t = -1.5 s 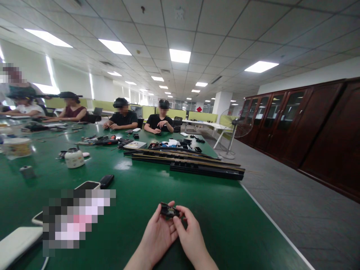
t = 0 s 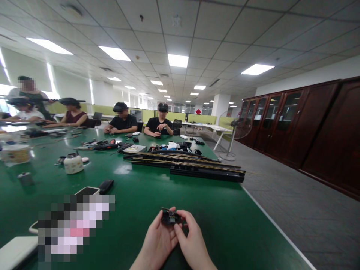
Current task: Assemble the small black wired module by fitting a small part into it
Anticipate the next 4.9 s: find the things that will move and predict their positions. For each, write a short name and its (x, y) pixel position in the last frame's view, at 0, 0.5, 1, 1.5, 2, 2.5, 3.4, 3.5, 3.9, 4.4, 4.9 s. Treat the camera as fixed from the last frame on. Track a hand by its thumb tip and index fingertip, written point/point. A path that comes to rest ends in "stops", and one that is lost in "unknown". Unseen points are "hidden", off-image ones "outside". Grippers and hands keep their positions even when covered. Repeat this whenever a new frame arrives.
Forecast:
small gray-green part: (172, 219) (172, 220) (171, 220) (173, 217) (173, 218) (178, 216) (188, 207) (189, 206) (191, 206) stops
right hand: (179, 226)/(175, 214) (179, 226)/(175, 213) (178, 227)/(175, 215) (176, 232)/(172, 224) (175, 231)/(171, 224) (179, 221)/(178, 214) (190, 210)/(191, 204) (191, 210)/(192, 204) (193, 209)/(193, 204) (195, 209)/(194, 205) (196, 209)/(194, 206)

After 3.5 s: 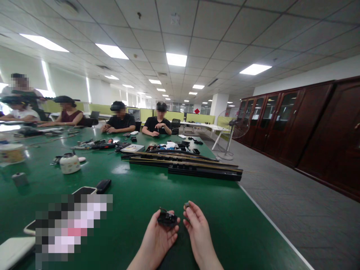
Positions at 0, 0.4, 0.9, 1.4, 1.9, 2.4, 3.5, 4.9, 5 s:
small gray-green part: (186, 205) (189, 204) (190, 205) (190, 205) (184, 206) (170, 218) hidden (168, 216) (168, 216)
right hand: (189, 209)/(189, 203) (190, 207)/(190, 203) (193, 207)/(191, 204) (193, 207)/(192, 204) (185, 210)/(186, 204) (174, 229)/(168, 222) (175, 232)/(167, 218) (176, 224)/(175, 208) (175, 223)/(176, 208)

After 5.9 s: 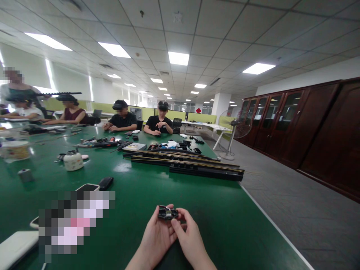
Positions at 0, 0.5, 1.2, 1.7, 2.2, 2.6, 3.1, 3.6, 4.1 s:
small gray-green part: (168, 214) (168, 215) (168, 214) (167, 216) (170, 214) (171, 215) (172, 214) (173, 215) (180, 208)
right hand: (174, 219)/(174, 211) (174, 221)/(174, 211) (174, 220)/(174, 210) (173, 226)/(172, 211) (173, 228)/(171, 215) (174, 228)/(170, 220) (174, 226)/(171, 220) (176, 221)/(174, 215) (181, 212)/(180, 208)

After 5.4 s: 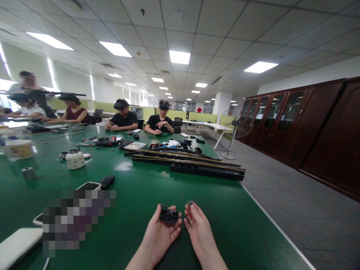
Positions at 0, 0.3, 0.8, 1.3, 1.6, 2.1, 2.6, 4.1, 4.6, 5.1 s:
small black wired module: (169, 215) (169, 215) (169, 218) (176, 213) (175, 213) (171, 219) (168, 224) stops
small gray-green part: (190, 203) (185, 205) (172, 215) (176, 215) (175, 216) (172, 220) (171, 225) (181, 208) (191, 204) (192, 203)
left hand: (165, 206)/(173, 208) (165, 206)/(173, 208) (167, 208)/(174, 210) (153, 201)/(151, 200) (129, 198)/(119, 191) (167, 209)/(180, 215) (164, 211)/(174, 212) stops
right hand: (193, 206)/(191, 203) (187, 207)/(186, 203) (174, 227)/(168, 221) (178, 224)/(178, 209) (177, 224)/(178, 209) (176, 230)/(173, 214) (177, 234)/(170, 221) (182, 211)/(181, 208) (194, 206)/(193, 202) (194, 205)/(193, 203)

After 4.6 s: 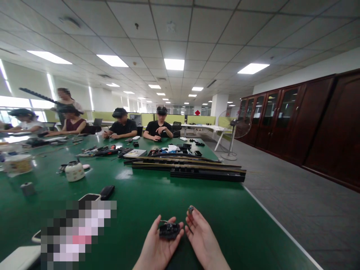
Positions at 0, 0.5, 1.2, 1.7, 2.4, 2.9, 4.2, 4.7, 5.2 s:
small gray-green part: (191, 209) (192, 208) (182, 214) (177, 221) (168, 232) (168, 230) (169, 226) (170, 227) (169, 233)
right hand: (194, 212)/(193, 208) (195, 211)/(193, 208) (182, 219)/(183, 212) (174, 240)/(168, 235) (177, 241)/(169, 225) (176, 239)/(169, 225) (176, 234)/(172, 220) (176, 234)/(172, 221) (176, 241)/(170, 225)

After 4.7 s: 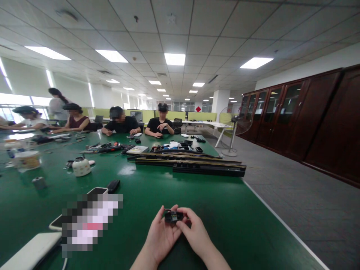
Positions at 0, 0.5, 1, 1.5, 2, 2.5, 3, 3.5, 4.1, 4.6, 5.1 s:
small gray-green part: (174, 218) (173, 222) (176, 221) (177, 219) (183, 211) (189, 205) (193, 203) (192, 203) (187, 205) (177, 216) (173, 221)
right hand: (180, 223)/(176, 212) (180, 230)/(174, 216) (180, 230)/(174, 217) (179, 227)/(175, 219) (182, 215)/(182, 209) (191, 206)/(191, 204) (196, 204)/(196, 202) (195, 204)/(194, 202) (190, 206)/(189, 203) (178, 221)/(177, 214) (177, 230)/(171, 218)

